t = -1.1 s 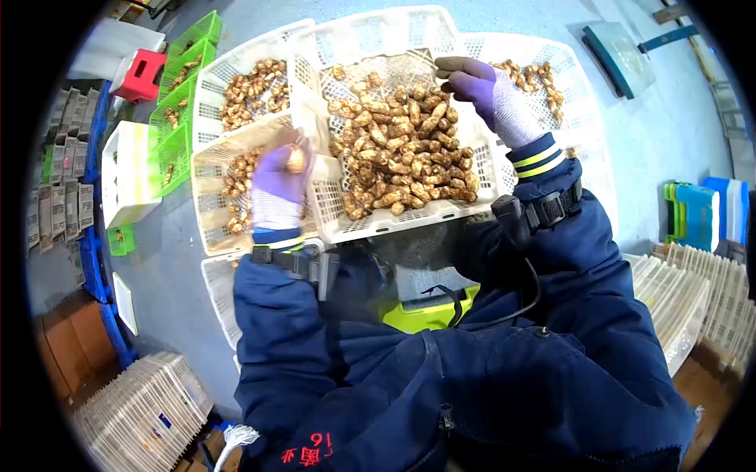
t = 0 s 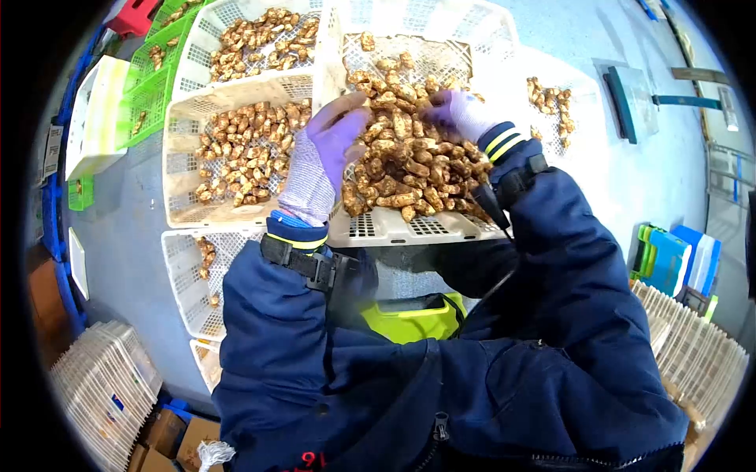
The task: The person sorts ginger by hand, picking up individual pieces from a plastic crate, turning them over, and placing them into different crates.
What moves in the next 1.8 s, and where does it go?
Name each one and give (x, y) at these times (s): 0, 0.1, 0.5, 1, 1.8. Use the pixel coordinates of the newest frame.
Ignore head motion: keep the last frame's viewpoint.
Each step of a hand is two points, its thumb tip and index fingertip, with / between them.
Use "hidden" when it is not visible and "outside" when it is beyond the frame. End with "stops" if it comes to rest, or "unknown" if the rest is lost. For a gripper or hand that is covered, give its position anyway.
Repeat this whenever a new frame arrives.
elongated tan ginger piece: hidden (398, 103) (354, 96) (407, 168) (442, 159)
large brown ginger piece: hidden hidden hidden (459, 132) (520, 120)
left hand: (360, 117)/(362, 97) (379, 124)/(372, 97) (362, 103)/(363, 79) (434, 130)/(444, 137) (476, 116)/(474, 119)
right hand: (416, 115)/(424, 113) (407, 97)/(410, 102) (432, 117)/(438, 102) (476, 130)/(460, 105) (534, 143)/(511, 98)

